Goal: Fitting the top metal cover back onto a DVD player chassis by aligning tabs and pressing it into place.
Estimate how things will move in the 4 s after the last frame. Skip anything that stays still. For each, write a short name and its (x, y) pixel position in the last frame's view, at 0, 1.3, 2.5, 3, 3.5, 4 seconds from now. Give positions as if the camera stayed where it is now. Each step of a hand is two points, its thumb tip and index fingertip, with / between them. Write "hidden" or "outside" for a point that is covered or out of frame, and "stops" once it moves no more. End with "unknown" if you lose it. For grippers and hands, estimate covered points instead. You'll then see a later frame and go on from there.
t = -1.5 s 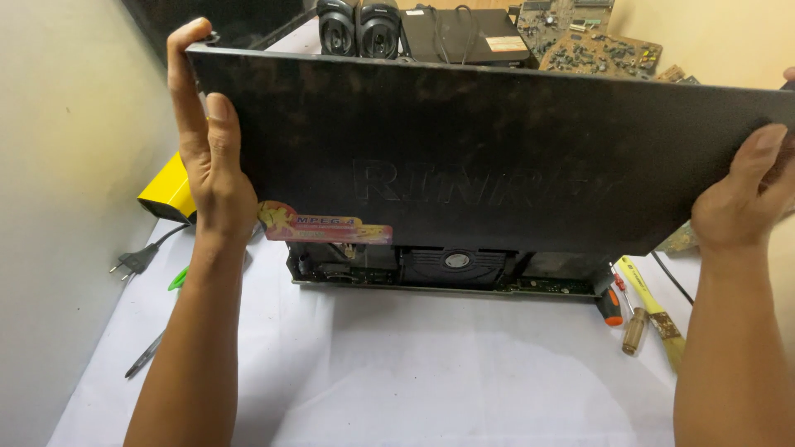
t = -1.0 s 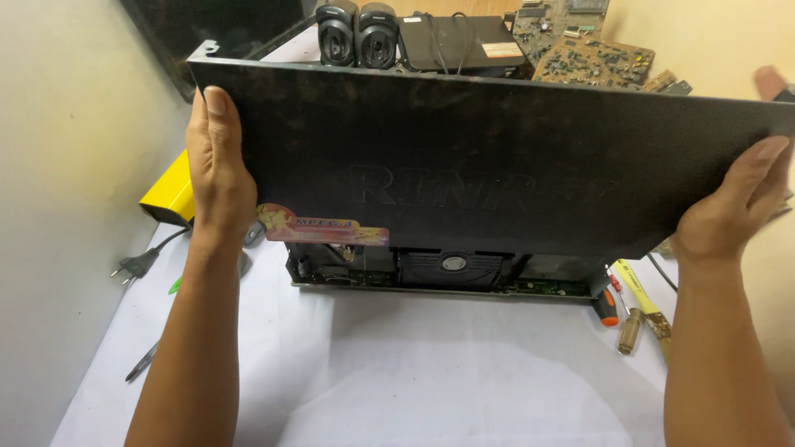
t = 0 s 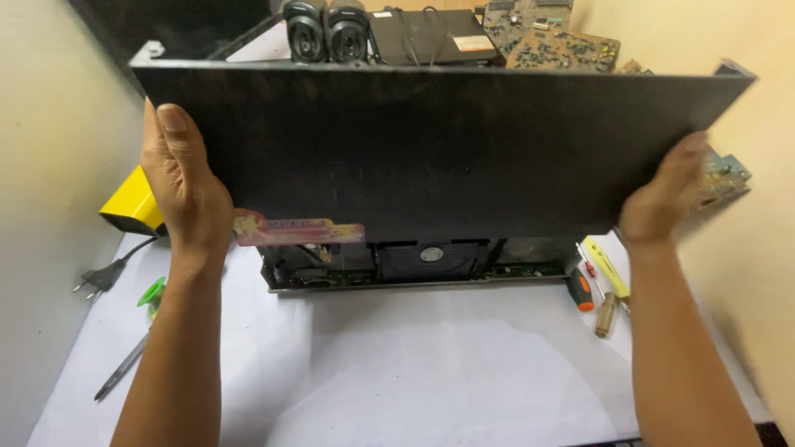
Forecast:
black metal DVD player top cover: (435, 159) (438, 146) (441, 141) (435, 156) (441, 364) (425, 381)
open DVD player chassis: (425, 262) (422, 254) (421, 255) (410, 234) (412, 240) (407, 262)
left hand: (167, 113)/(194, 138) (182, 156)/(234, 142) (234, 146)/(226, 132) (262, 222)/(222, 161) (210, 303)/(237, 290) (255, 294)/(228, 274)
right hand: (669, 160)/(694, 142) (658, 160)/(636, 190) (653, 159)/(637, 183) (592, 203)/(610, 160) (601, 272)/(589, 254) (574, 279)/(565, 269)

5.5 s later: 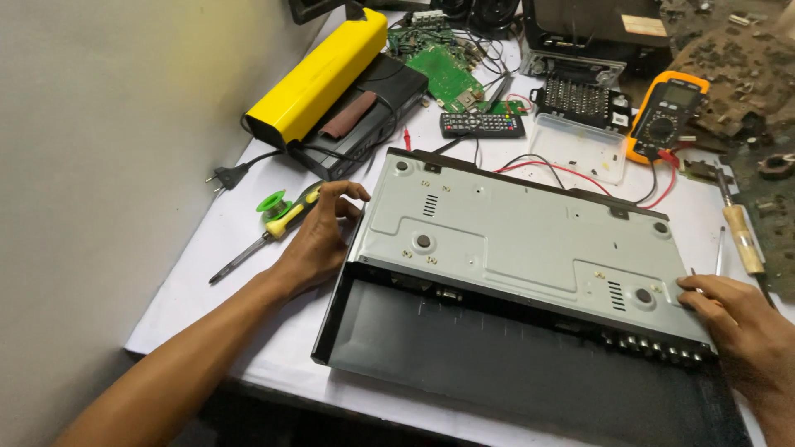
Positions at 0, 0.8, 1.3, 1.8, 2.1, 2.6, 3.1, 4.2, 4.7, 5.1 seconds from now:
black metal DVD player top cover: (515, 372) (494, 356) (498, 354) (498, 311) (573, 146) (539, 155) (519, 197) (522, 201) (512, 201) (514, 202)
open DVD player chassis: (528, 248) (518, 248) (523, 248) (544, 225) (561, 197) (508, 273) (495, 290) (504, 293) (504, 293) (511, 291)
left hand: (375, 249)/(356, 197) (362, 247)/(345, 197) (342, 232)/(383, 200) (349, 172)/(375, 164) (353, 123)/(349, 103) (368, 151)/(359, 169) (397, 180)/(367, 190) (396, 183)/(360, 199) (495, 289)/(494, 261) (583, 402)/(616, 354)
right hand: (694, 310)/(683, 291) (730, 292)/(719, 297) (735, 292)/(717, 294) (783, 302)/(752, 264) (794, 246)/outside (715, 228)/(720, 216) (671, 261)/(671, 264) (663, 259)/(644, 272) (668, 264)/(674, 257) (665, 264)/(657, 279)

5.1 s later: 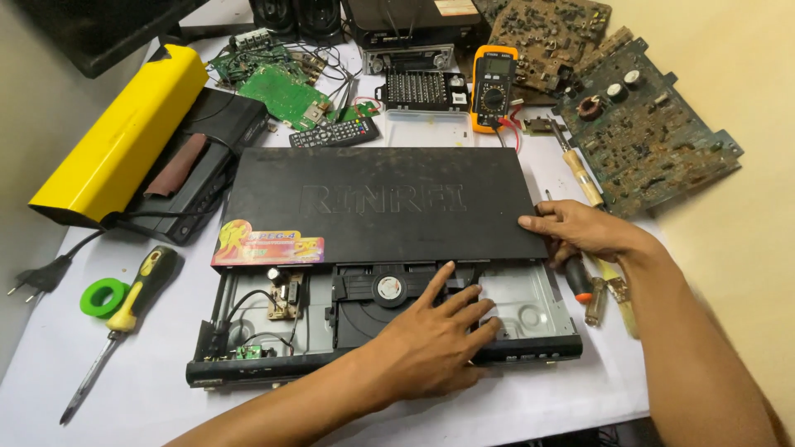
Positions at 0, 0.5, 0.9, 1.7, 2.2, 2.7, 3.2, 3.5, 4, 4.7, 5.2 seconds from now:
black metal DVD player top cover: (381, 202) (387, 204) (375, 211) (385, 208) (383, 212) (379, 209) (387, 212) (384, 210) (387, 205) (394, 212) (395, 214)
open DVD player chassis: (388, 296) (380, 305) (300, 372) stops
left hand: (480, 377)/(496, 321) (486, 387)/(499, 323) (235, 278)/(220, 267) (227, 315)/(218, 312) (221, 322)/(222, 307) (205, 298)/(195, 264) (226, 237)/(235, 255) (241, 199)/(232, 238) (245, 191)/(232, 231) (246, 207)/(223, 236) (236, 198)/(229, 235)
right hand: (520, 222)/(522, 236) (524, 226)/(536, 221) (359, 239)/(350, 209) (203, 283)/(220, 286) (215, 278)/(234, 280) (209, 261)/(210, 263) (271, 228)/(278, 217) (423, 172)/(433, 158) (493, 172)/(519, 156) (204, 146)/(250, 142) (218, 160)/(257, 148)

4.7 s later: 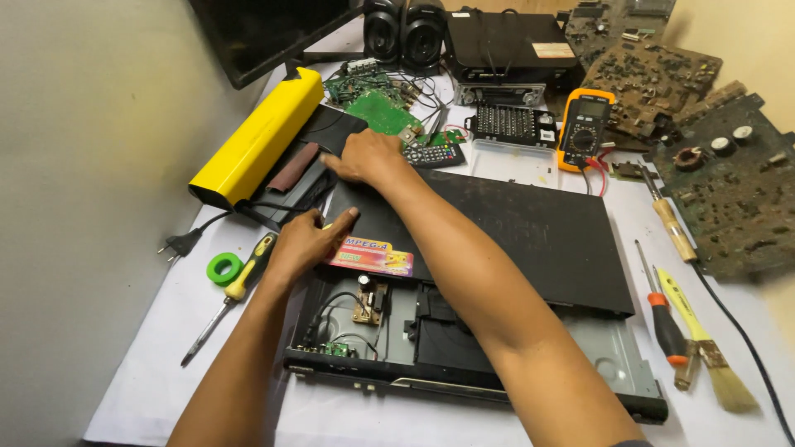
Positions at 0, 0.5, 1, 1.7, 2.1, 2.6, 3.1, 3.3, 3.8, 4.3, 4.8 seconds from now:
black metal DVD player top cover: (478, 236) (479, 239) (464, 233) (462, 234) (466, 235) (465, 235) (464, 230) (466, 230) (464, 238) (459, 234) (457, 215)
open DVD player chassis: (460, 325) (460, 325) (460, 325) (468, 326) (472, 329) (469, 329) (479, 323) (477, 321) (485, 327) (491, 319) (488, 318)
left hand: (354, 212)/(325, 235) (348, 204)/(331, 235) (345, 167)/(344, 205) (334, 177)/(336, 203) (333, 178)/(342, 212) (337, 177)/(347, 204) (332, 179)/(342, 208) (334, 183)/(338, 212) (345, 223)/(336, 239) (344, 219)/(336, 246) (349, 181)/(336, 182)
right hand: (324, 156)/(357, 156) (328, 168)/(358, 162) (340, 148)/(378, 151) (385, 439)/(386, 336) (283, 434)/(319, 320) (307, 411)/(321, 314) (318, 420)/(335, 330) (318, 429)/(318, 318) (329, 445)/(336, 335) outside/(340, 338) (340, 442)/(349, 346)

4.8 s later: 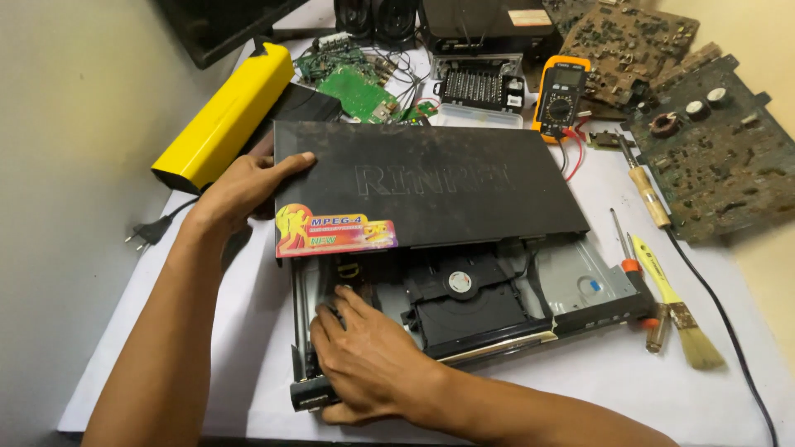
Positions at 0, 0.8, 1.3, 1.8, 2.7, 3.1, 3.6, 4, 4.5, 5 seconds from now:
black metal DVD player top cover: (431, 184) (436, 203) (456, 221) (450, 230) (457, 246) (461, 255) (459, 255) (455, 255) (454, 250) (450, 235)
open DVD player chassis: (460, 284) (471, 346) (471, 346) (471, 346) (471, 346) (471, 346) (471, 346) (471, 346) (471, 346) (458, 332)
left hand: (316, 151)/(305, 154) (314, 182)/(304, 200) (321, 197)/(313, 207) (307, 202)/(287, 227) (302, 230)/(281, 210) (297, 247)/(285, 211) (296, 250)/(279, 214) (296, 240)/(276, 216) (301, 243)/(283, 206) (308, 208)/(292, 185)
right hand: (317, 411)/(325, 319) (559, 174)/(573, 186) (595, 184)/(588, 198) (598, 195)/(591, 199) (605, 215)/(617, 250) (613, 225)/(610, 253) (610, 227)/(619, 258) (607, 235)/(599, 242) stops

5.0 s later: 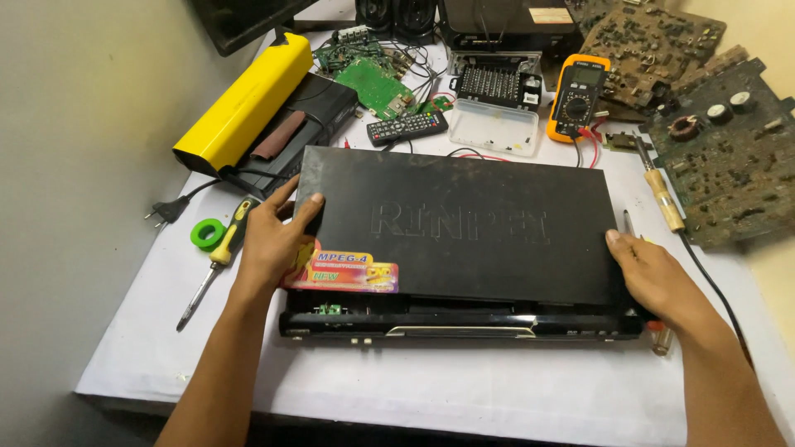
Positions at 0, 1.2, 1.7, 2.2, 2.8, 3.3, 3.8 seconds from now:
black metal DVD player top cover: (457, 228) (462, 213) (466, 206) (456, 190) (460, 173) (475, 146) (519, 126)
open DVD player chassis: (460, 318) (457, 254) stops
left hand: (319, 196)/(304, 175) (323, 186)/(313, 217) (323, 191)/(312, 203) (310, 177)/(312, 176) (321, 162)/(324, 177) (299, 110)/(317, 124) (338, 131)/(339, 101)
right hand: (610, 234)/(602, 244) (611, 222)/(614, 254) (620, 215)/(617, 229) (608, 204)/(609, 212) (611, 173)/(601, 194) (628, 174)/(626, 187) (716, 145)/(675, 187)

